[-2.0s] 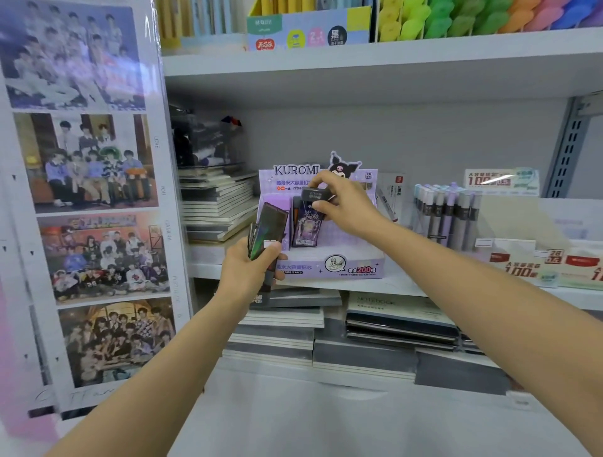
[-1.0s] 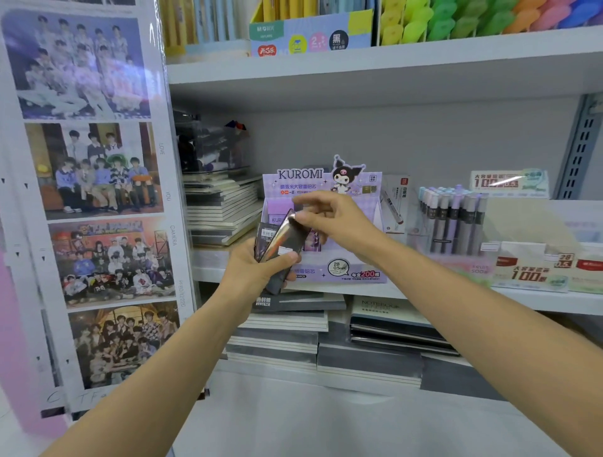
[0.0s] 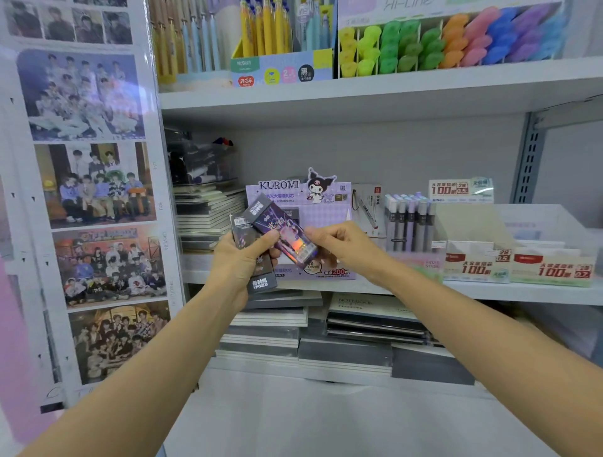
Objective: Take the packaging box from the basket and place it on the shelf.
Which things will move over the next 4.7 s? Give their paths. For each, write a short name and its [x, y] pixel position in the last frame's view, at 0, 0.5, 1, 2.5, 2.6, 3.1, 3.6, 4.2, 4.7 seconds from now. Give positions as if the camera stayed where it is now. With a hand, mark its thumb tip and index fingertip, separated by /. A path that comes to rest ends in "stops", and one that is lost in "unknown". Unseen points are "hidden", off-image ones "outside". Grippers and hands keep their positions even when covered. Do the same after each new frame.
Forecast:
dark purple holographic box: [282, 231] [309, 203] [293, 228] [286, 230] [286, 230] [286, 230] [286, 230] [286, 230] hidden
dark brown holographic box: [253, 254] [248, 258] [247, 271] [303, 267] [310, 253] [318, 219] [311, 228] [311, 236] hidden
left hand: [277, 234]/[269, 231] [259, 250]/[260, 240] [256, 262]/[258, 248] [290, 245]/[288, 237] [292, 251]/[286, 239] [287, 289]/[298, 260] [284, 290]/[296, 263] [287, 350]/[294, 335] outside
right hand: [305, 230]/[302, 251] [324, 186]/[326, 180] [300, 211]/[298, 205] [301, 243]/[294, 220] [316, 233]/[314, 215] [330, 211]/[329, 201] [316, 214]/[315, 203] [312, 311]/[306, 311] outside

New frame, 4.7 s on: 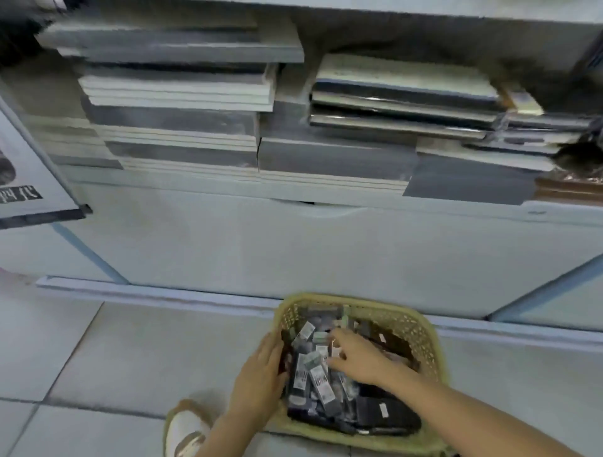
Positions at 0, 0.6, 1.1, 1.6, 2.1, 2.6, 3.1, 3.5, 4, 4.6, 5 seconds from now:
dark purple holographic box: hidden hidden [297, 350] [310, 366] [294, 382] [326, 370] [314, 371] [305, 363] [296, 363] [286, 330] [270, 304]
orange holographic box: hidden hidden hidden hidden [334, 422] [343, 376] [327, 380] [321, 372] [312, 375] [298, 327] [283, 297]
orange holographic box: hidden hidden hidden hidden hidden hidden [388, 385] [370, 358] [363, 360] [357, 327] [348, 298]
dark brown holographic box: hidden hidden hidden hidden hidden hidden hidden hidden hidden [314, 333] [301, 304]
left hand: [285, 359]/[281, 324] [275, 361]/[275, 328] [272, 358]/[277, 338] [321, 371]/[320, 366] [302, 382]/[304, 381] [351, 392]/[342, 387] [337, 388]/[332, 385] [329, 379]/[327, 366] [322, 374]/[323, 368] [325, 340]/[319, 330] [318, 310]/[319, 311]
right hand: [323, 356]/[324, 332] [291, 348]/[289, 323] [289, 355]/[290, 342] [333, 357]/[332, 344] [342, 434]/[346, 419] [352, 353]/[354, 346] [378, 389]/[377, 361] [363, 345]/[357, 339] [355, 346]/[354, 343] [347, 315]/[343, 299] [342, 283]/[345, 256]

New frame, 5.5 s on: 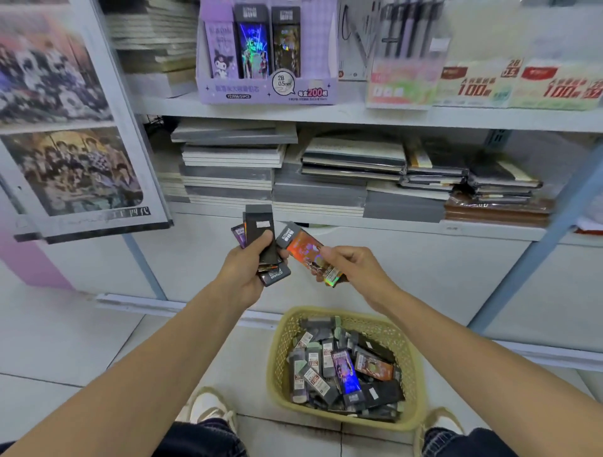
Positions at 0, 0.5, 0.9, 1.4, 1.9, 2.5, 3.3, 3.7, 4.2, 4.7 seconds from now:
dark purple holographic box: [241, 237] [226, 84] [204, 26] [207, 48] [204, 43] [218, 41] [199, 37] [208, 45] [212, 56] [211, 55]
orange holographic box: [247, 232] [233, 128] [218, 19] [219, 41] [218, 37] [236, 38] [228, 52] [232, 60] [236, 66] [234, 68]
orange holographic box: [311, 254] [293, 124] outside [284, 13] [277, 18] outside outside outside hidden hidden
dark brown holographic box: [261, 237] [249, 60] outside [229, 8] [224, 3] [244, 2] outside outside outside [268, 3]
left hand: [272, 233]/[277, 237] [272, 96]/[270, 94] [253, 35]/[244, 35] [249, 58]/[244, 56] [250, 60]/[241, 52] [264, 58]/[251, 54] [237, 46]/[248, 49] [238, 53]/[238, 52] [239, 64]/[243, 59] [240, 62]/[242, 62]
right hand: [321, 250]/[314, 262] [297, 115]/[297, 86] outside [295, 7]/outside [285, 15]/outside [250, 11]/[261, 21] outside outside [275, 15]/outside [288, 10]/outside

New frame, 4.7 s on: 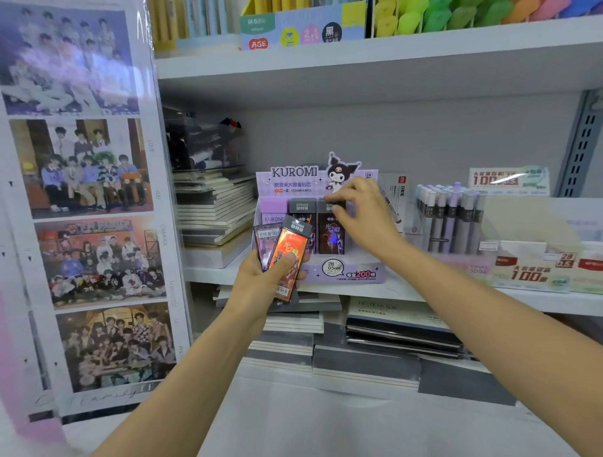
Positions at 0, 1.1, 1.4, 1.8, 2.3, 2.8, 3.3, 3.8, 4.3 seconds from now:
dark purple holographic box: [267, 245] [288, 260] [284, 259] [286, 260] [292, 265] [293, 264] [293, 266] [313, 271] [310, 232]
orange holographic box: [288, 258] [361, 228] [362, 227] [379, 203] [373, 203] [358, 223] [353, 225] [361, 212] [361, 212]
left hand: [293, 253]/[293, 246] [301, 259]/[300, 251] [296, 258]/[298, 253] [299, 253]/[298, 246] [307, 259]/[307, 249] [307, 259]/[304, 248] [309, 259]/[309, 248] [329, 278]/[328, 267] [304, 233]/[309, 228]
right hand: [335, 205]/[327, 195] [363, 207]/[360, 198] [364, 205]/[361, 199] [395, 180]/[395, 175] [381, 179]/[381, 174] [355, 206]/[350, 200] [355, 204]/[353, 194] [323, 237]/[309, 215] [345, 244]/[346, 240]

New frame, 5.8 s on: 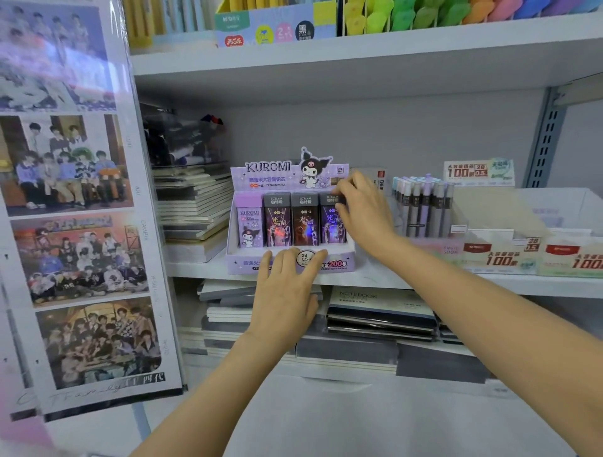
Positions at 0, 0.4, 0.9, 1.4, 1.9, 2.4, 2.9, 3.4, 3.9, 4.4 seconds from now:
dark purple holographic box: hidden outside outside outside outside outside outside outside [286, 426] [224, 285]
orange holographic box: hidden hidden outside outside outside outside outside outside [310, 394] [262, 281]
dark purple holographic box: hidden hidden hidden hidden hidden hidden outside outside [346, 393] [351, 199]
left hand: [314, 288]/[321, 244] [311, 362]/[319, 335] outside outside outside outside outside outside [317, 393]/[312, 380] [271, 274]/[267, 261]
right hand: [340, 202]/[335, 191] [331, 299]/[328, 296] outside outside outside outside outside outside [343, 363]/[339, 352] [362, 182]/[361, 172]

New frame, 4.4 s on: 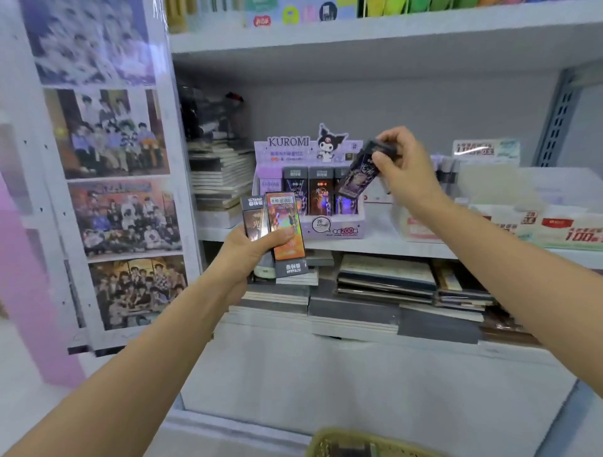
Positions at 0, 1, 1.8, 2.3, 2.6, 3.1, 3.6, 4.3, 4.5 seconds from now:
dark purple holographic box: [258, 231] [280, 219] [319, 223] [295, 234] [282, 229] [259, 208] [229, 215] [235, 218] [245, 219]
orange holographic box: [286, 234] [304, 221] [340, 232] [351, 215] [337, 219] [307, 244] [303, 188] [295, 192] [294, 190]
dark purple holographic box: [365, 170] [348, 191] [349, 179] stops
left hand: [293, 231]/[288, 223] [310, 217]/[303, 212] [347, 226]/[339, 221] [314, 221]/[312, 221] [301, 214]/[297, 213] [280, 197]/[277, 199] [252, 207]/[254, 209] [259, 213]/[261, 217] [270, 217]/[268, 220]
right hand: [375, 155]/[374, 145] [347, 171]/[346, 158] [335, 205]/[332, 191] [369, 196]/[366, 181] [361, 220]/[369, 209] [310, 232]/[303, 224] [310, 187]/[313, 174] [297, 183]/[297, 166] [291, 178]/[288, 157]

